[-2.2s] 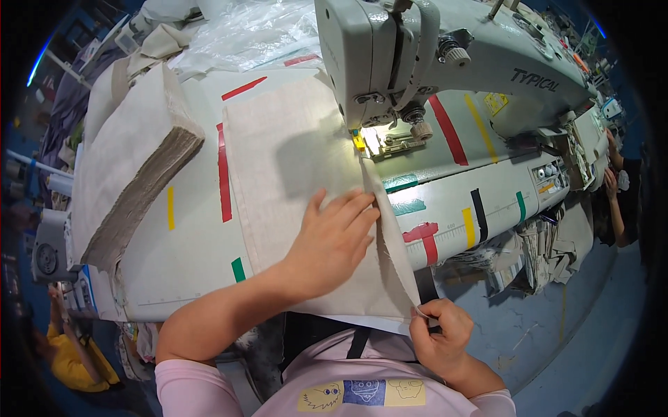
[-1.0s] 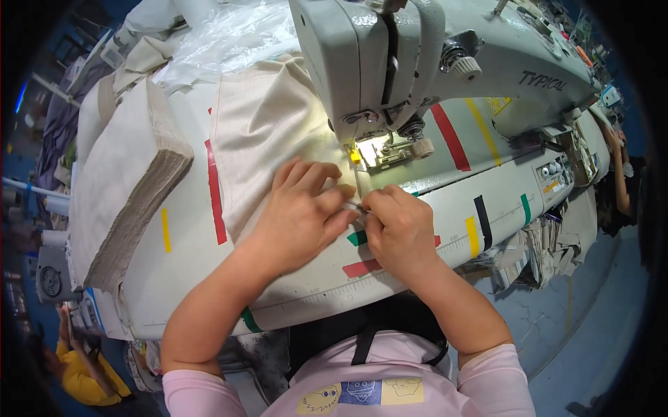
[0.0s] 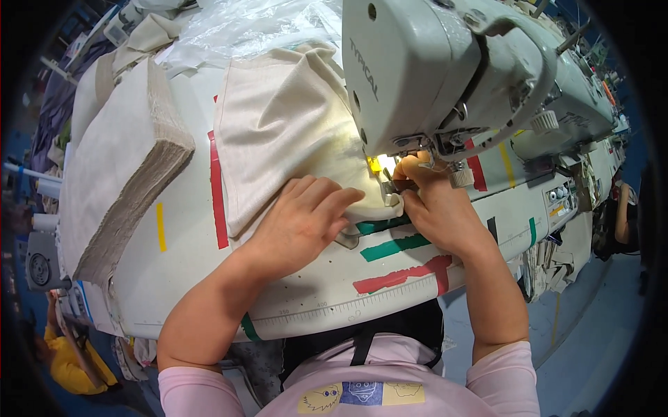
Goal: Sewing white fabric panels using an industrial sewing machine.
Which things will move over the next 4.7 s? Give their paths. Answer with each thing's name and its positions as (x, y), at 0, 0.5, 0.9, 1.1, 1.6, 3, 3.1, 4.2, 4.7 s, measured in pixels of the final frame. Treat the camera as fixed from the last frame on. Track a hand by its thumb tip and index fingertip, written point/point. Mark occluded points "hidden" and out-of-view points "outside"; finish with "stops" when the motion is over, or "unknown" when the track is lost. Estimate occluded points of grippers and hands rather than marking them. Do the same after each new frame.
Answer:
metal swing-arm hem guide: (388, 179) (403, 195) (446, 234) (444, 235) (439, 235) (439, 235) (439, 235) hidden hidden
left hand: (342, 223)/(360, 195) (340, 228)/(363, 201) (339, 230)/(364, 201) (348, 246)/(373, 216) (334, 223)/(351, 201) (345, 237)/(364, 213) (356, 242)/(372, 217) (365, 236)/(373, 226) (367, 241)/(388, 224)
right hand: (411, 195)/(401, 178) (420, 201)/(410, 184) (461, 214)/(454, 202) (424, 236)/(426, 212) (414, 229)/(415, 214) (394, 288)/(395, 279) (412, 277)/(416, 268) (407, 230)/(413, 226) (412, 224)/(421, 224)

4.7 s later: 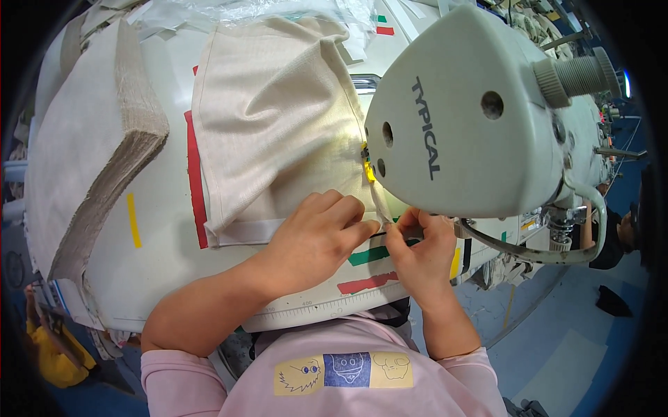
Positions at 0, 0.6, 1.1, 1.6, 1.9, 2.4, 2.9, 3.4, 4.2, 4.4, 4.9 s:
left hand: (349, 240)/(373, 227) (363, 246)/(367, 233) (360, 241)/(370, 226) (372, 224)/(380, 212) (371, 227)/(378, 216) (355, 243)/(372, 225) (356, 252)/(368, 232) (351, 251)/(366, 231) (342, 243)/(360, 226) (344, 240)/(363, 224) (349, 225)/(369, 210)
right hand: (394, 225)/(404, 227) (394, 243)/(395, 241) (398, 238)/(402, 226) (387, 230)/(395, 217) (386, 230)/(392, 219) (391, 237)/(394, 236) (382, 239)/(388, 240) (377, 241)/(379, 234) (387, 251)/(387, 234) (376, 237)/(379, 227) (372, 235)/(376, 231)

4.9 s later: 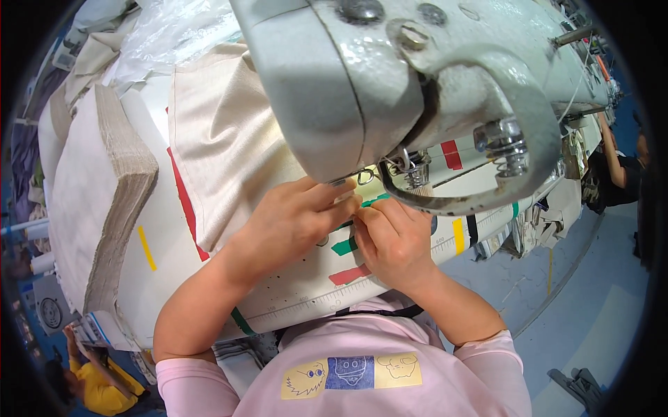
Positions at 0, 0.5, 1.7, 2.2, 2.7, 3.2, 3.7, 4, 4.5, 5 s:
cream fabric panel with white strip: (240, 144) (233, 143) (243, 149) (242, 141) (241, 141) (242, 142) (222, 150) (203, 155) (207, 151) (219, 145)
left hand: (332, 216)/(347, 197) (336, 219)/(346, 202) (335, 232)/(342, 215) (327, 223)/(345, 197) (331, 233)/(338, 212) (330, 241)/(336, 225) (330, 240)/(344, 223) (330, 246)/(348, 225) (311, 224)/(330, 204) (308, 230)/(326, 210)
right hand: (361, 221)/(362, 217) (364, 221)/(363, 213) (372, 236)/(358, 213) (374, 235)/(360, 216) (376, 230)/(363, 216) (378, 235)/(358, 218) (377, 246)/(363, 228) (377, 251)/(365, 235) (358, 239)/(342, 217) (369, 228)/(351, 206)

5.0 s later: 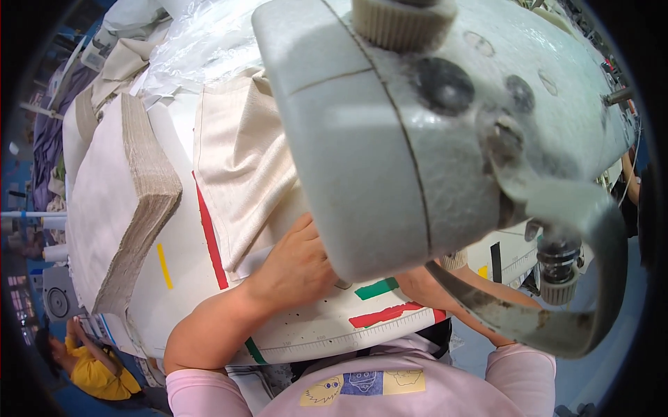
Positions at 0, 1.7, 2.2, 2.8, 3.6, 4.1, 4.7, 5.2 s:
cream fabric panel with white strip: (248, 172) (228, 161) (240, 156) (264, 146) (259, 151) (257, 152) (258, 146) (287, 284)
right hand: (396, 269)/(380, 246) (345, 284)/(334, 260) (478, 262)/(481, 255) (441, 215)/(427, 202) (470, 193)/(450, 179) (420, 210)/(424, 183) (426, 202)/(427, 181) (437, 202)/(444, 194)

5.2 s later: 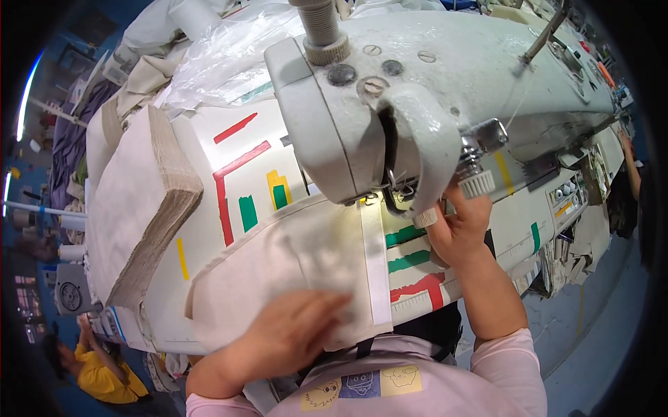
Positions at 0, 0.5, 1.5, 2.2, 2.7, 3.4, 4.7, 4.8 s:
cream fabric panel with white strip: (292, 271) (296, 281) (313, 286) (314, 285) (315, 286) (309, 283) (283, 276) (284, 274)
left hand: (324, 330)/(340, 300) (354, 252)/(371, 217) (368, 273)/(360, 224) (369, 280)/(372, 222) (366, 278)/(364, 223) (231, 301)/(213, 272) (359, 264)/(372, 229) (366, 278)/(378, 242)
right hand: (422, 192)/(425, 183) (418, 202)/(419, 192) (422, 183)/(412, 159) (418, 187)/(412, 171) (420, 198)/(413, 181) (417, 316)/(408, 302) (409, 318)/(402, 310) (412, 319)/(405, 311)

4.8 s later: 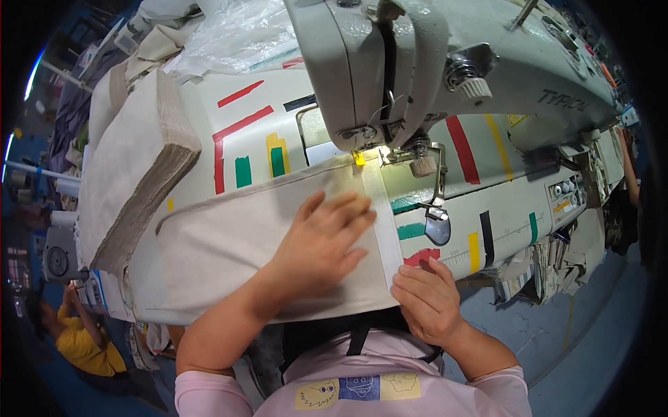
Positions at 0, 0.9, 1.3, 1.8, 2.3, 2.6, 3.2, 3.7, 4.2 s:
cream fabric panel with white strip: (271, 242) (256, 208) (244, 200) (219, 179) (211, 170) (213, 169) (222, 164) (240, 154) (259, 138)
left hand: (356, 252)/(371, 215) (354, 256)/(367, 219) (350, 259)/(369, 210) (335, 233)/(351, 207) (345, 201)/(358, 177) (350, 190)/(361, 166) (329, 200)/(339, 178) (326, 197)/(338, 171) (333, 199)/(340, 170)
right hand: (402, 301)/(395, 291) (391, 264)/(387, 246) (389, 251)/(380, 229) (384, 226)/(370, 203) (380, 213)/(374, 193) (384, 211)/(378, 195) (395, 210)/(386, 199) (394, 186)/(399, 166) (404, 177)/(419, 121)

